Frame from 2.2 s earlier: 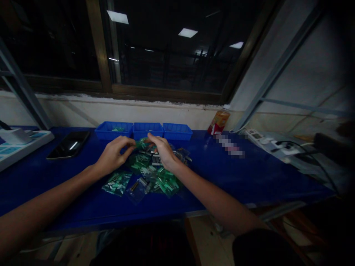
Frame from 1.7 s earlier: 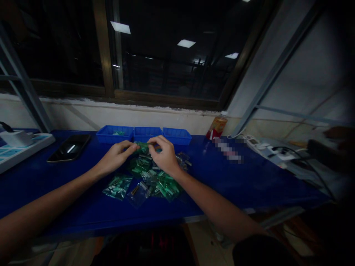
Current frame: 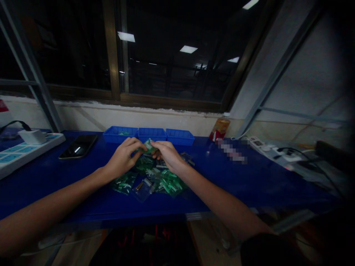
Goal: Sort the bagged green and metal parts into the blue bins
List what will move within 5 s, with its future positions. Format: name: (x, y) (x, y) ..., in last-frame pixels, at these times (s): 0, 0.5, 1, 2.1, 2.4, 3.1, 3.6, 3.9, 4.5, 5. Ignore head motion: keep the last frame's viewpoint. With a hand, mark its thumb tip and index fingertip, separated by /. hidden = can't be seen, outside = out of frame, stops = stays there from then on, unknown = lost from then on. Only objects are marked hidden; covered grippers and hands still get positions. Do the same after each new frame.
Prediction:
clear bag of green parts: (149, 146) (145, 145) (143, 143) (141, 140) (144, 145) (142, 149) (149, 149) (142, 149) hidden hidden
left hand: (142, 151)/(146, 152) (139, 137)/(143, 149) (139, 140)/(138, 140) (136, 138)/(136, 135) (137, 144)/(142, 144) (140, 139)/(142, 151) (145, 156)/(146, 156) (141, 139)/(144, 151) (130, 128)/(122, 122) (139, 151)/(139, 151)
right hand: (151, 140)/(150, 149) (152, 144)/(149, 144) (151, 141)/(147, 148) (150, 149)/(149, 148) (153, 138)/(149, 144) (148, 150)/(143, 148) (150, 142)/(148, 151) (148, 149)/(141, 145) (163, 147)/(154, 139) (157, 150)/(150, 148)

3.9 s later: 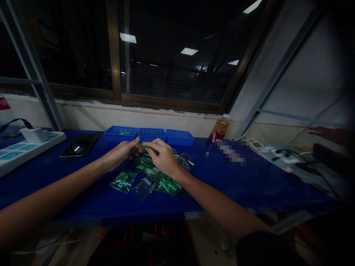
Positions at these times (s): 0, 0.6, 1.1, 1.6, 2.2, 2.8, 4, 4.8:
clear bag of green parts: hidden (146, 162) (146, 162) (146, 162) (143, 161) (151, 154) (146, 155) (146, 150)
left hand: (142, 139)/(144, 150) (131, 128)/(123, 122) (140, 151)/(139, 150) (147, 161)/(143, 152) (142, 157)/(141, 151) (149, 149)/(148, 151) (146, 149)/(145, 150) (142, 137)/(147, 147)
right hand: (148, 149)/(142, 145) (163, 147)/(155, 138) (157, 150)/(151, 148) (150, 162)/(154, 164) (150, 165)/(144, 161) (154, 146)/(149, 146) (149, 150)/(149, 154) (153, 145)/(145, 141)

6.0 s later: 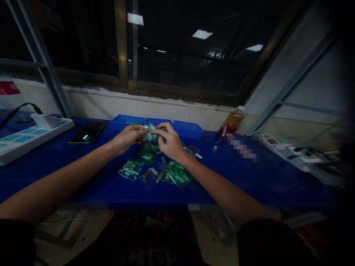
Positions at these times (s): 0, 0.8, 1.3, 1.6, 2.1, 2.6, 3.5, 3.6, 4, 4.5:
clear bag of green parts: (150, 136) (149, 137) (158, 137) (157, 137) (149, 137) hidden hidden hidden hidden hidden
clear bag of green parts: hidden hidden hidden hidden hidden (151, 145) (158, 136) (162, 134) (154, 136) (151, 134)
left hand: (150, 130)/(149, 132) (148, 125)/(148, 133) (152, 138)/(155, 139) (151, 128)/(154, 138) (147, 130)/(145, 135) (138, 121)/(135, 114) (153, 138)/(157, 136) (154, 139)/(158, 136) (150, 123)/(151, 136) (148, 130)/(148, 133)
right hand: (160, 136)/(151, 134) (158, 136)/(152, 135) (164, 131)/(162, 142) (163, 137)/(161, 142) (159, 139)/(154, 136) (160, 138)/(158, 136) (162, 129)/(159, 141) (162, 130)/(159, 138) (160, 139)/(153, 132) (154, 144)/(151, 132)

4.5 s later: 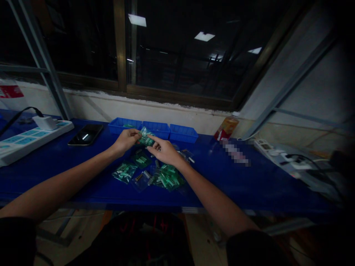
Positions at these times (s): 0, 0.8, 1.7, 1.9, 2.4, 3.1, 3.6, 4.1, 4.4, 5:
clear bag of green parts: (145, 138) (149, 141) (149, 138) (150, 141) (150, 139) (146, 141) (155, 139) (148, 140) (148, 139) (150, 134)
left hand: (143, 134)/(143, 136) (148, 133)/(146, 140) (145, 128)/(149, 141) (144, 127)/(149, 140) (147, 137)/(150, 135) (146, 133)/(146, 141) (151, 144)/(155, 137) (146, 135)/(147, 139) (146, 139)/(146, 140) (146, 132)/(143, 134)
right hand: (148, 148)/(146, 136) (155, 144)/(148, 136) (154, 141)/(148, 137) (155, 141)/(149, 135) (154, 135)/(151, 142) (152, 145)/(147, 138) (158, 135)/(156, 141) (156, 145)/(148, 136) (153, 146)/(148, 143) (160, 137)/(161, 137)

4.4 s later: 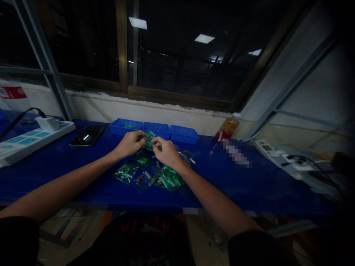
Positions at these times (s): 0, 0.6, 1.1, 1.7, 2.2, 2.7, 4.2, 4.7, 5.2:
clear bag of green parts: (149, 140) (151, 135) (145, 123) (151, 137) (147, 141) (147, 140) (127, 116) (129, 126) (129, 126)
left hand: (147, 139)/(147, 141) (147, 133)/(144, 135) (141, 129)/(142, 124) (141, 134)/(150, 136) (149, 133)/(148, 140) (149, 136)/(148, 141) (126, 121)/(127, 113) (147, 152)/(140, 151) (141, 143)/(134, 139)
right hand: (154, 147)/(149, 144) (161, 137)/(162, 137) (154, 147)/(152, 143) (157, 136)/(154, 139) (153, 142)/(147, 138) (152, 144)/(146, 138) (158, 148)/(159, 148) (157, 148)/(153, 146) (150, 153)/(148, 152)

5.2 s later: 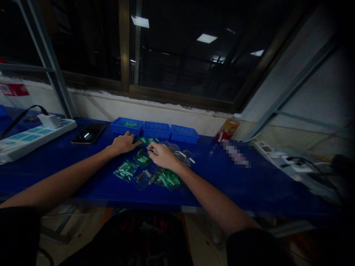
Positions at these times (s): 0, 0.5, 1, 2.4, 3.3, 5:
clear bag of green parts: (144, 141) (148, 140) (156, 141) (148, 140) (159, 139) (151, 142)
left hand: (142, 142)/(135, 138) (145, 139)/(145, 136) (153, 138)/(151, 140) (146, 127)/(148, 143) (154, 137)/(155, 139) (150, 133)/(151, 139)
right hand: (151, 152)/(149, 151) (152, 140)/(151, 148) (155, 140)/(154, 138) (153, 142)/(150, 137) (158, 136)/(154, 137) (156, 144)/(149, 135)

